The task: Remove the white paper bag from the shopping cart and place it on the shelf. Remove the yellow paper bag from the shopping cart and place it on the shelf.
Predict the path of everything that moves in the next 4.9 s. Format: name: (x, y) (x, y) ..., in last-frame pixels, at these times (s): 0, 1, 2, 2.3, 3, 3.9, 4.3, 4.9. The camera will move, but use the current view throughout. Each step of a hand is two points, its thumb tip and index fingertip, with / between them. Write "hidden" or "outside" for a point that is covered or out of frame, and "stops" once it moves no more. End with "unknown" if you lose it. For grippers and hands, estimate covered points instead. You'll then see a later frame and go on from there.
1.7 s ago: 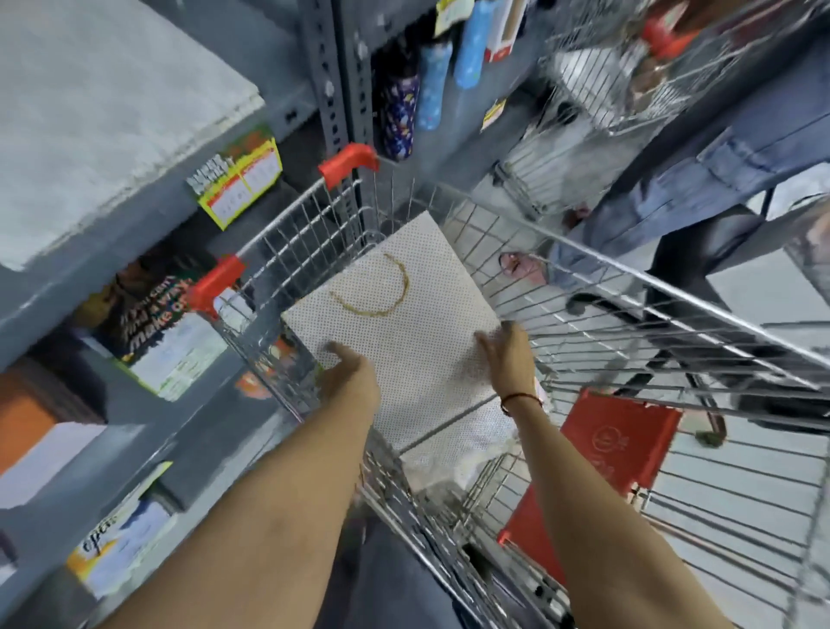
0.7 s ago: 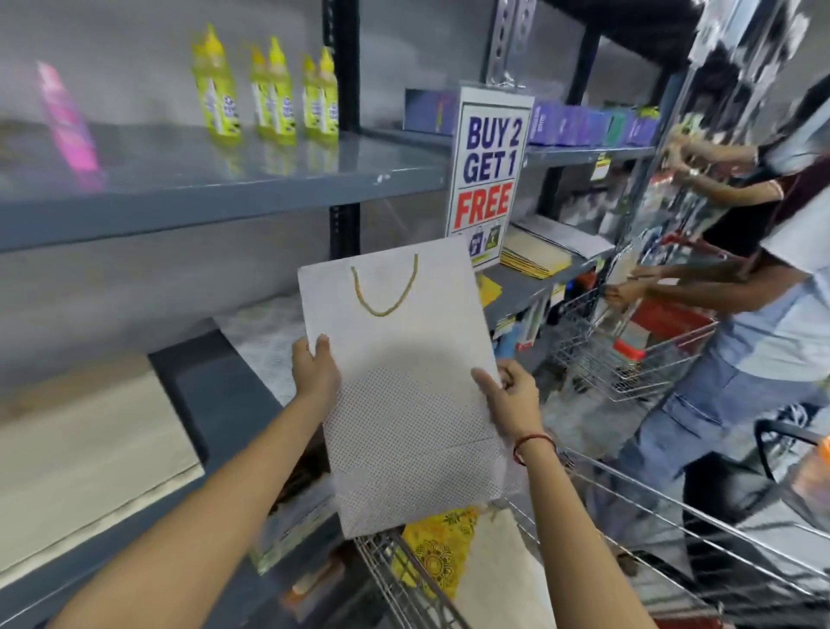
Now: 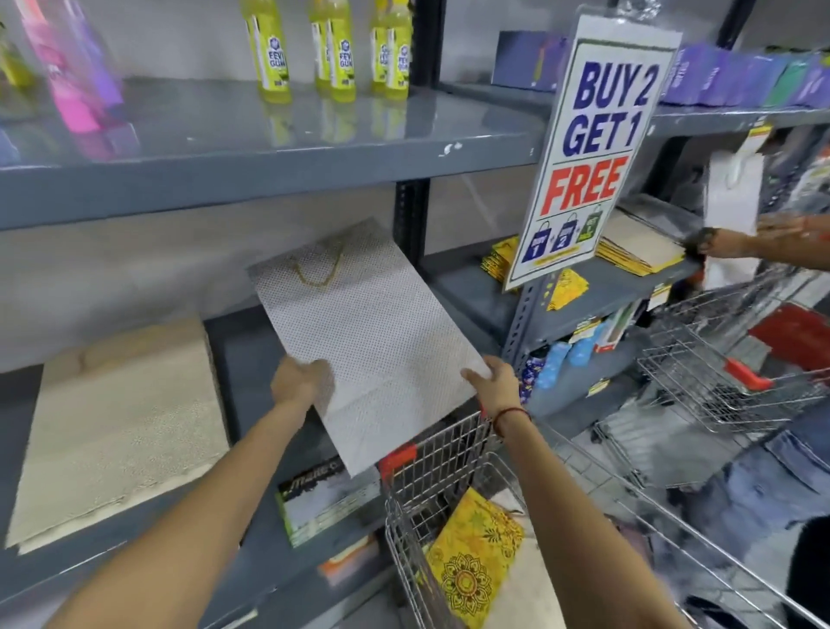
yellow floral paper bag: (475, 558) (475, 558) (483, 556) (515, 519) (350, 379) outside outside outside
left hand: (320, 357)/(309, 364) (371, 421)/(336, 377) (481, 537)/(451, 533) (485, 515)/(477, 518) (290, 394)/(297, 388) outside outside (177, 514)/(181, 493)
right hand: (462, 371)/(473, 364) (445, 356)/(464, 360) (501, 585)/(510, 587) (542, 557)/(552, 553) (387, 423)/(399, 410) outside outside (251, 476)/(260, 471)

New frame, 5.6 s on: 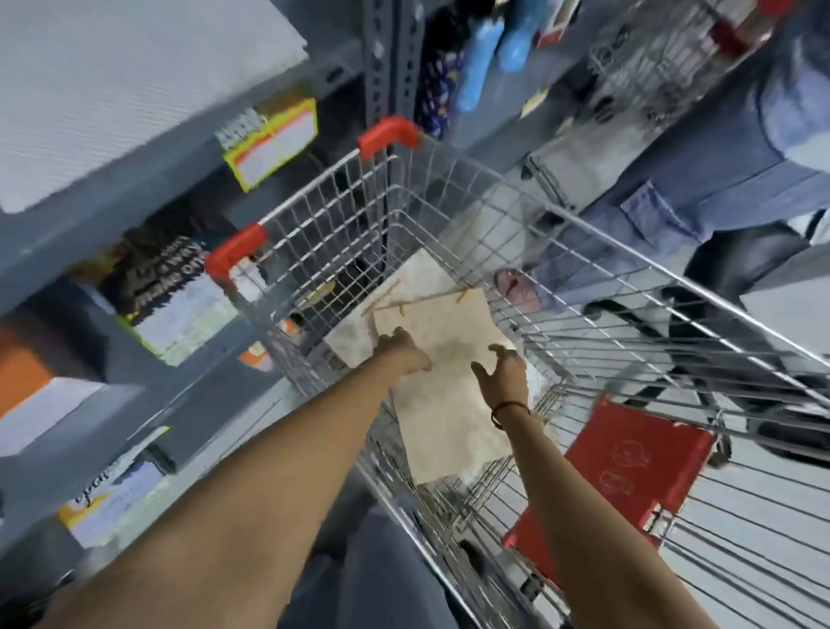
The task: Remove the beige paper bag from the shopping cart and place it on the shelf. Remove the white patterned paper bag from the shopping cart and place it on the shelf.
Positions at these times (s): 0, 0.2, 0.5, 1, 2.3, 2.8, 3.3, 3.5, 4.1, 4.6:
beige patterned paper bag: (444, 383) (448, 375) (450, 371) (464, 263) outside outside outside stops
white gold-patterned paper bag: (396, 292) (396, 292) (396, 292) (396, 292) (396, 292) (396, 292) (396, 292) (396, 292) (396, 292) (426, 356)
left hand: (434, 359)/(394, 327) (429, 349)/(388, 348) (427, 364)/(392, 359) (391, 230)/(373, 225) outside outside outside outside (401, 305)/(375, 306) (364, 416)/(371, 398)
right hand: (473, 365)/(488, 352) (482, 371)/(516, 365) (479, 380)/(506, 374) (548, 255)/(556, 278) outside outside outside outside (488, 312)/(494, 306) (470, 332)/(492, 316)

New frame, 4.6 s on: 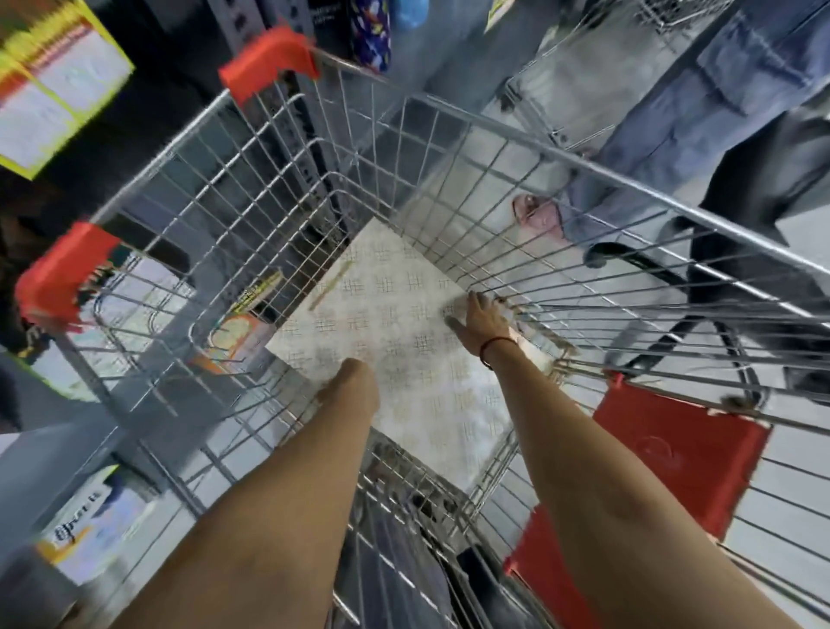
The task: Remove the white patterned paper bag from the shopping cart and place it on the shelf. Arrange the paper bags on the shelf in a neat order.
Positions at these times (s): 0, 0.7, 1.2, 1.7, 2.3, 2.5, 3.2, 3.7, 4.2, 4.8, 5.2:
white gold-patterned paper bag: (402, 348) hidden hidden hidden hidden outside outside outside outside outside outside
left hand: (336, 429)/(345, 403) (298, 299)/(314, 315) unknown
right hand: (447, 316)/(473, 292) (542, 246)/(554, 271) unknown

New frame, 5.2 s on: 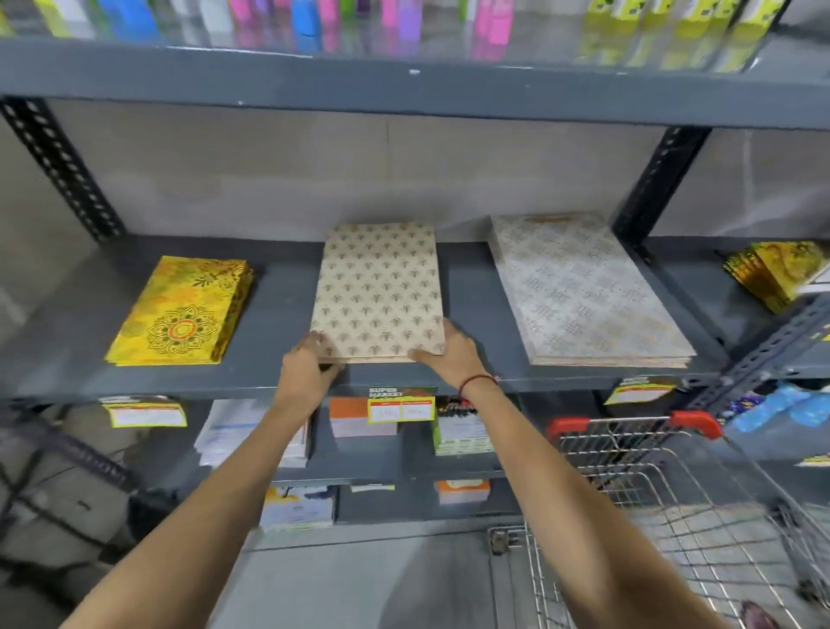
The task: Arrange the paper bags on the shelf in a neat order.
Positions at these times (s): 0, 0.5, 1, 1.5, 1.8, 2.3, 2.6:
left hand: (340, 367)/(321, 345) (324, 359)/(319, 344) (319, 365)/(313, 348) (295, 360)/(278, 316) (175, 363)/(145, 329) (137, 374)/(130, 356) (122, 366)/(133, 351)
right hand: (410, 352)/(435, 324) (418, 357)/(432, 338) (422, 361)/(442, 361) (380, 336)/(411, 311) (256, 354)/(281, 325) (199, 367)/(221, 351) (201, 368)/(217, 356)

